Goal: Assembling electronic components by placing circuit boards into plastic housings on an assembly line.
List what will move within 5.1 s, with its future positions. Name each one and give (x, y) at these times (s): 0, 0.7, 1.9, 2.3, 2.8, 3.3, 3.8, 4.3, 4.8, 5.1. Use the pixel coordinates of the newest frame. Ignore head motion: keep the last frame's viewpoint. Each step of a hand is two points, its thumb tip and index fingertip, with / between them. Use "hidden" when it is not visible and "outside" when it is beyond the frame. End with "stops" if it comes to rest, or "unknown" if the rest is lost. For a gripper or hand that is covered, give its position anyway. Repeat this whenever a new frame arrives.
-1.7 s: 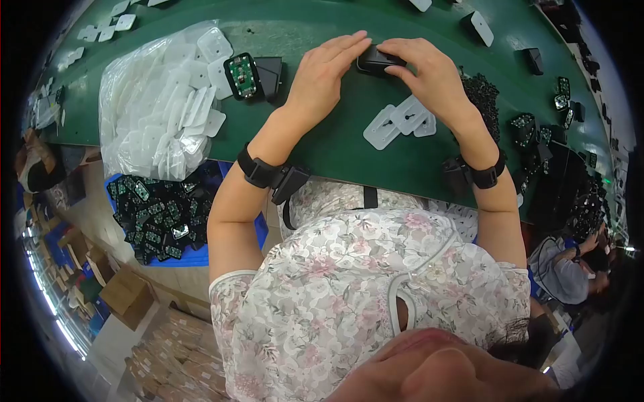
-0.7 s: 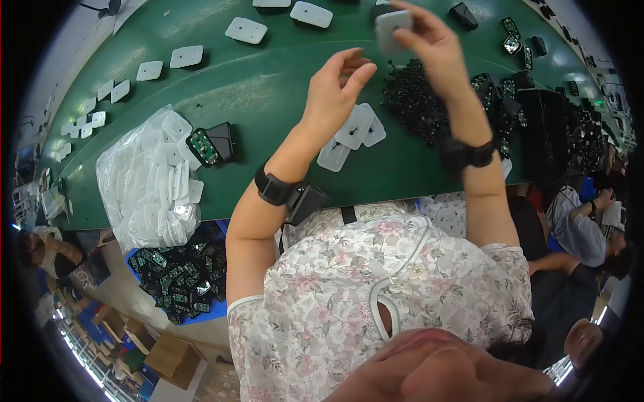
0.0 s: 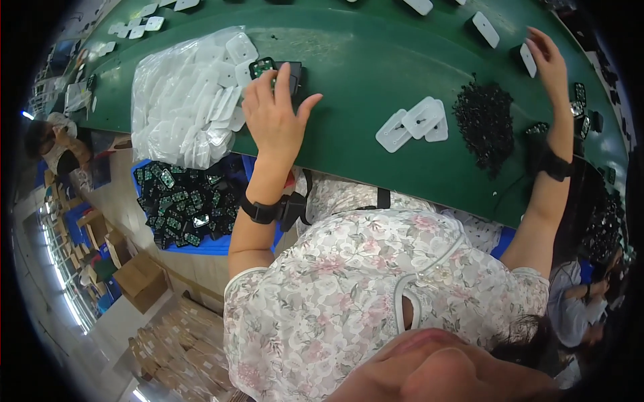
black plastic housing: (521, 57) (514, 44) stops
black plastic housing: (291, 77) (310, 73) (366, 70) (372, 69) (427, 37) (498, 14) hidden hidden hidden hidden
black plastic housing: (263, 69) (263, 69) (263, 69) (263, 69) (263, 69) (263, 69) (272, 73) (409, 60) (426, 27) (429, 39)
white plastic cover: (528, 59) (521, 43) stops
white plastic cover: (394, 131) (394, 131) hidden hidden (430, 52) (502, 13) hidden hidden hidden hidden
white plastic cover: (423, 117) (423, 117) (423, 117) (423, 117) (423, 117) (423, 117) (423, 117) (423, 117) (438, 103) (358, 72)
left hand: (305, 89)/(285, 66) (370, 138)/(362, 109) (339, 81)/(356, 55) (350, 93)/(363, 64) (411, 70)/(406, 60) (333, 99)/(323, 76) (289, 80)/(263, 58) (406, 79)/(401, 43) (426, 114)/(439, 75) (351, 78)/(339, 42)
right hand: (527, 44)/(525, 31) (333, 67)/(305, 57) (386, 75)/(368, 52) (394, 79)/(374, 56) (431, 59)/(428, 20) (491, 3)/outside (482, 20)/(483, 12) (410, 61)/(404, 37) (430, 23)/(429, 16) (426, 43)/(436, 17)

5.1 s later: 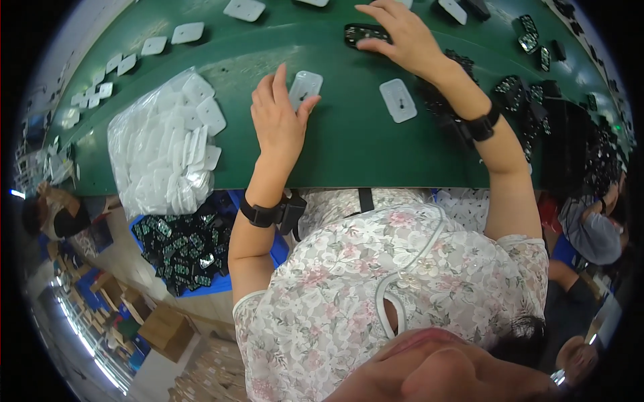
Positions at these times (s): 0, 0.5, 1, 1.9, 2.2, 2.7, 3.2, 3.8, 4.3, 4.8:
black plastic housing: (364, 36) (369, 35) (382, 20) (331, 88) (331, 91) (384, 43) (488, 40) (476, 29) stops
black plastic housing: (477, 9) (477, 9) (477, 9) (477, 9) (477, 9) (477, 9) (477, 9) (417, 33) (369, 58) (379, 59)
white plastic cover: (305, 88) (302, 103) (317, 84) hidden hidden (392, 59) (491, 39) (484, 27) stops
white plastic cover: (397, 100) (397, 100) (397, 100) (397, 100) (397, 100) (397, 100) (397, 100) (385, 106) (321, 79) (325, 76)
left hand: (305, 95)/(283, 64) (290, 110)/(323, 83) (309, 102)/(307, 66) (303, 108)/(314, 77) (317, 112)/(320, 81) (376, 70)/(374, 60) (405, 119)/(408, 82) (383, 122)/(394, 79) (338, 97)/(306, 63) (313, 95)/(347, 81)
right hand: (365, 41)/(368, 12) (367, 42)/(371, 26) (392, 16)/(402, 5) (353, 92)/(327, 73) (354, 93)/(328, 78) (389, 60)/(388, 27) (488, 44)/(483, 25) (480, 7)/outside (370, 64)/(375, 38) (394, 66)/(377, 43)

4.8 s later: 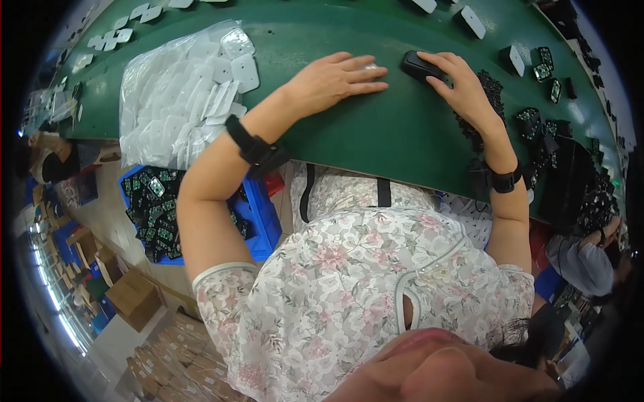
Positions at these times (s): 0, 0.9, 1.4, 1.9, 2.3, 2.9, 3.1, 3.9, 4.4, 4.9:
black plastic housing: (422, 67) (365, 76) (371, 79) (376, 75) (372, 76) (381, 76) (389, 54) (486, 19) hidden hidden
white plastic cover: (370, 68) hidden hidden hidden hidden hidden (390, 67) (488, 16) hidden hidden
left hand: (348, 86)/(385, 81) (330, 81)/(349, 54) (336, 100)/(358, 73) (334, 94)/(358, 67) (342, 84)/(364, 65) (351, 85)/(359, 59) (372, 67)/(369, 53) (400, 105)/(408, 84) (386, 92)/(398, 78) (425, 221)/(432, 217)
right hand: (432, 78)/(422, 52) (383, 84)/(370, 61) (391, 87)/(369, 69) (389, 78)/(369, 61) (384, 85)/(373, 63) (383, 79)/(374, 52) (394, 71)/(394, 41) (486, 14)/(489, 12) (585, 166)/(594, 158) (441, 210)/(456, 206)

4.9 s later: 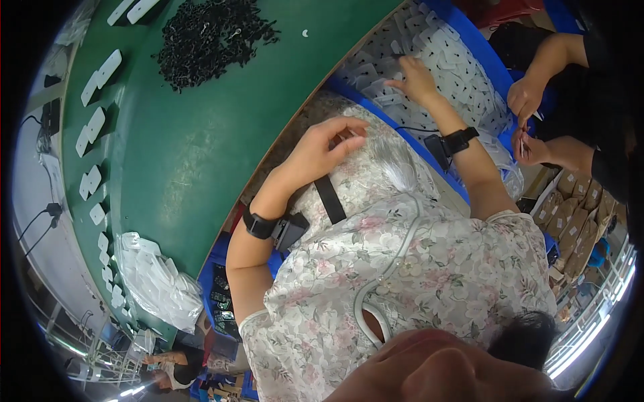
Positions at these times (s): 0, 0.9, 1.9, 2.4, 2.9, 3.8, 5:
black plastic housing: hidden hidden hidden hidden hidden (170, 86) (137, 160)
white plastic cover: hidden hidden hidden (193, 148) (190, 156) (163, 136) hidden
white plastic cover: hidden hidden (396, 76) (205, 179) (208, 194) stops
white plastic cover: hidden hidden (418, 88) (219, 170) (236, 188) stops
white plastic cover: hidden hidden (412, 57) (200, 159) (226, 137) stops
left hand: (359, 143)/(364, 126) (327, 117)/(333, 103) (339, 130)/(342, 102) (183, 162)/(175, 149) (165, 189)/(157, 184) (168, 149)/(146, 148) (169, 150)/(134, 156)
right hand: (384, 77)/(392, 58) (353, 74)/(344, 58) (415, 68)/(406, 42) (200, 160)/(181, 138) unknown

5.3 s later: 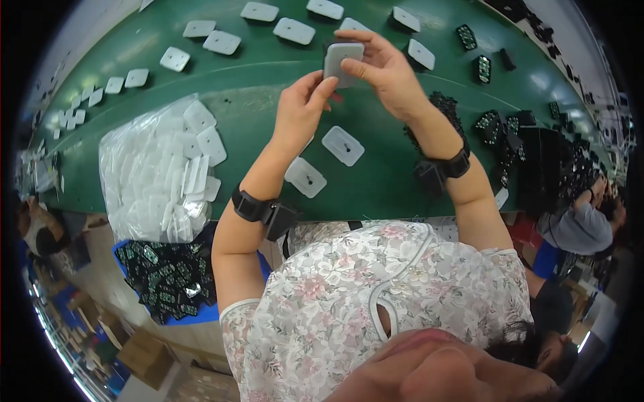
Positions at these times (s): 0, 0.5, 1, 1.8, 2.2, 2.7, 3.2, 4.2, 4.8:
black plastic housing: (337, 57) (445, 53) (440, 52) (425, 49) stops
black plastic housing: hidden hidden hidden (360, 96) (357, 113) (384, 97) (369, 87) (263, 108) (285, 93)
white plastic cover: (343, 64) (448, 52) (443, 50) (430, 45) stops
white plastic cover: (292, 140) (292, 140) (292, 140) (292, 140) (300, 133) (294, 119) (288, 106) hidden hidden
left hand: (333, 79)/(335, 74) (279, 131)/(278, 107) (246, 162)/(246, 145) (258, 170)/(281, 143) (305, 142)/(314, 123) (281, 98)/(278, 86) (281, 106)/(290, 92) (264, 126)/(275, 95) (268, 107)/(260, 89)
right hand: (344, 62)/(338, 34) (447, 49)/(442, 38) (493, 84)/(494, 78) (380, 93)/(366, 86) (388, 91)/(349, 82) (400, 96)/(390, 75) (388, 81)/(380, 59) (314, 91)/(280, 84) (285, 96)/(275, 75)

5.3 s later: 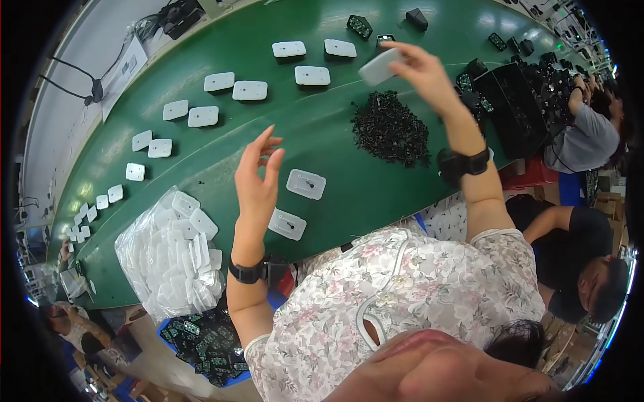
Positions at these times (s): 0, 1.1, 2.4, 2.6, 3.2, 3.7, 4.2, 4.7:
black plastic housing: (381, 63) (422, 54) (380, 61) stops
black plastic housing: (385, 41) (385, 41) (294, 132) (296, 133) (244, 182) stops
white plastic cover: (381, 68) (426, 52) (385, 55) stops
white plastic cover: (261, 219) (261, 219) (250, 191) (254, 196) hidden hidden hidden hidden
left hand: (280, 150)/(274, 128) (240, 203)/(237, 187) (247, 192)/(231, 179) (238, 199)/(248, 169) (246, 194)/(246, 165) (253, 201)/(252, 171) (257, 194)/(249, 170) (250, 190)/(242, 168)
right hand: (390, 66)/(383, 45) (426, 45)/(411, 45) (314, 129)/(301, 111) (318, 127)/(302, 112) (276, 162)/(254, 155) (282, 167)/(255, 164) (270, 159)/(246, 156) (263, 169)/(246, 162)

